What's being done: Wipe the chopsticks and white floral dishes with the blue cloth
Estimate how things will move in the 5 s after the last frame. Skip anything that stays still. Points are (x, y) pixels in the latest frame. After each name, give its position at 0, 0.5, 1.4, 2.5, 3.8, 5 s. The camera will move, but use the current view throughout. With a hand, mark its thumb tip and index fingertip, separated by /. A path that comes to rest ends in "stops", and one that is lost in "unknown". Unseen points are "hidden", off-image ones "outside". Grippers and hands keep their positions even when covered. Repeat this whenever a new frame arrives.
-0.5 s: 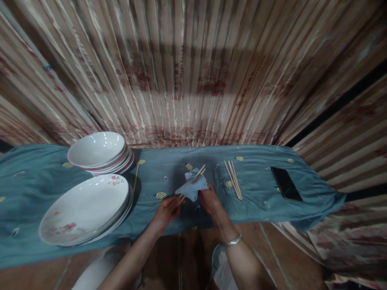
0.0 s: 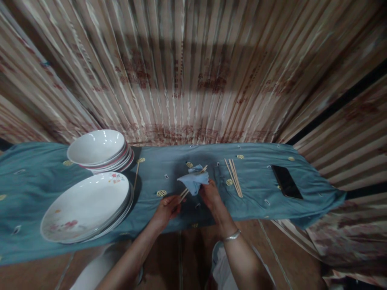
blue cloth: (194, 180) (191, 183) (184, 188) (201, 175) (184, 189) (203, 177)

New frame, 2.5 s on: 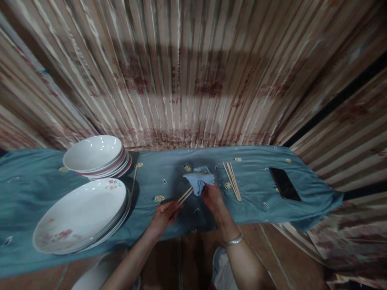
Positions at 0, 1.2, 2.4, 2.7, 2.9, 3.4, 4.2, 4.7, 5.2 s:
blue cloth: (199, 180) (183, 194) (201, 181) (194, 186) (186, 192) (202, 182) (202, 182) (183, 195) (179, 213)
pair of wooden chopsticks: (190, 191) (187, 186) (192, 190) (188, 190) (189, 186) (192, 192) (192, 191) (187, 186) (178, 210)
left hand: (181, 203)/(182, 210) (178, 201)/(177, 203) (183, 201)/(184, 206) (181, 202)/(182, 205) (181, 200)/(180, 207) (182, 204)/(183, 210) (183, 203)/(184, 210) (180, 200)/(178, 209) (168, 193)/(174, 192)
right hand: (201, 178)/(203, 178) (180, 198)/(182, 198) (199, 179)/(196, 181) (193, 184)/(189, 187) (186, 189)/(182, 194) (201, 179)/(197, 181) (202, 179)/(197, 181) (181, 192)/(177, 199) (177, 209)/(178, 217)

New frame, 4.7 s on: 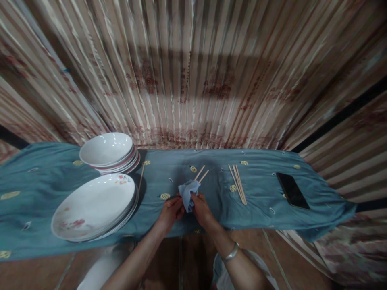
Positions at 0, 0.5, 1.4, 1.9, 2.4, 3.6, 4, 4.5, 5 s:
blue cloth: (189, 193) (182, 212) (167, 240) (178, 220) (175, 240) (172, 240) (174, 239) (178, 224) (177, 237)
pair of wooden chopsticks: (193, 185) (184, 208) (169, 212) (182, 222) (173, 212) stops
left hand: (186, 198)/(184, 207) (175, 190)/(180, 190) (169, 189)/(169, 191) (182, 197)/(181, 205) (172, 189)/(172, 191) (173, 192)/(175, 191) (174, 191)/(174, 192) (176, 192)/(177, 192) (173, 190)/(172, 192)
right hand: (187, 191)/(183, 197) (183, 207)/(183, 214) (170, 234)/(169, 250) (177, 214)/(174, 219) (175, 230)/(174, 236) (171, 232)/(169, 249) (175, 229)/(170, 244) (177, 213)/(170, 226) (175, 227)/(170, 241)

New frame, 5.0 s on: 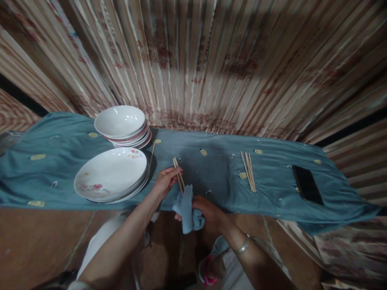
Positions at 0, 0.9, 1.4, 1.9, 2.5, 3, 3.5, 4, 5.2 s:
blue cloth: (187, 209) (189, 210) (194, 206) (198, 192) (203, 177) stops
pair of wooden chopsticks: (183, 187) (183, 188) (186, 186) (181, 185) (189, 189) (191, 187) (208, 178) (257, 170) (256, 175)
left hand: (183, 168)/(182, 170) (186, 170)/(182, 173) (186, 169)/(183, 171) (180, 167)/(178, 169) (188, 170)/(187, 172) (190, 170)/(190, 173) (198, 176)/(197, 172) (200, 182)/(201, 178) (174, 178)/(174, 164)

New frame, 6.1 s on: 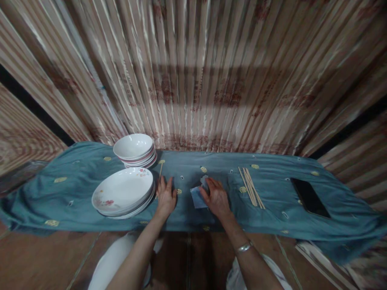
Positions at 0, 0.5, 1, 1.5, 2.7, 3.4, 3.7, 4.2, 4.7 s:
blue cloth: (200, 194) (207, 193) (208, 192) (201, 192) (198, 184) (214, 178) (206, 180) (196, 188) (216, 177)
single wooden chopstick: (160, 177) (164, 175) (182, 181) (190, 175) (199, 184) (204, 185) (204, 182) (202, 176) (206, 185)
left hand: (174, 189)/(171, 178) (171, 190)/(171, 178) (172, 191)/(176, 181) (184, 190)/(186, 187) (194, 198)/(194, 206) (193, 197)/(192, 200) (192, 192)/(192, 201) (195, 194)/(193, 198) (194, 198)/(193, 207)
right hand: (202, 187)/(205, 180) (213, 188)/(210, 188) (213, 185)/(212, 191) (205, 183)/(205, 189) (198, 184)/(197, 189) (215, 175)/(213, 178) (206, 179)/(205, 183) (194, 187)/(194, 191) (215, 174)/(214, 178)

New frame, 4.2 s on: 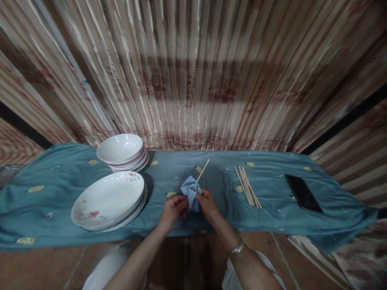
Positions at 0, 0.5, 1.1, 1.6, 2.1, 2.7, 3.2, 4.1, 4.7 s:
blue cloth: (191, 193) (212, 179) (194, 190) (210, 182) (183, 199) (208, 184) (190, 195) (191, 223) (198, 219)
single wooden chopstick: (198, 180) (201, 190) (197, 185) (198, 191) (189, 184) (199, 193) (195, 180) (186, 204) (197, 211)
left hand: (191, 199)/(189, 203) (189, 204)/(189, 212) (188, 203)/(184, 208) (183, 203)/(183, 213) (183, 201)/(181, 210) (187, 207)/(185, 216) (181, 194)/(181, 202) (187, 192)/(187, 192) (197, 196)/(196, 199)
right hand: (190, 191)/(189, 195) (211, 176)/(211, 180) (194, 187)/(193, 190) (210, 178)/(209, 181) (182, 195)/(183, 202) (208, 180)/(207, 184) (187, 193)/(188, 200) (187, 215)/(187, 219) (194, 212)/(192, 214)

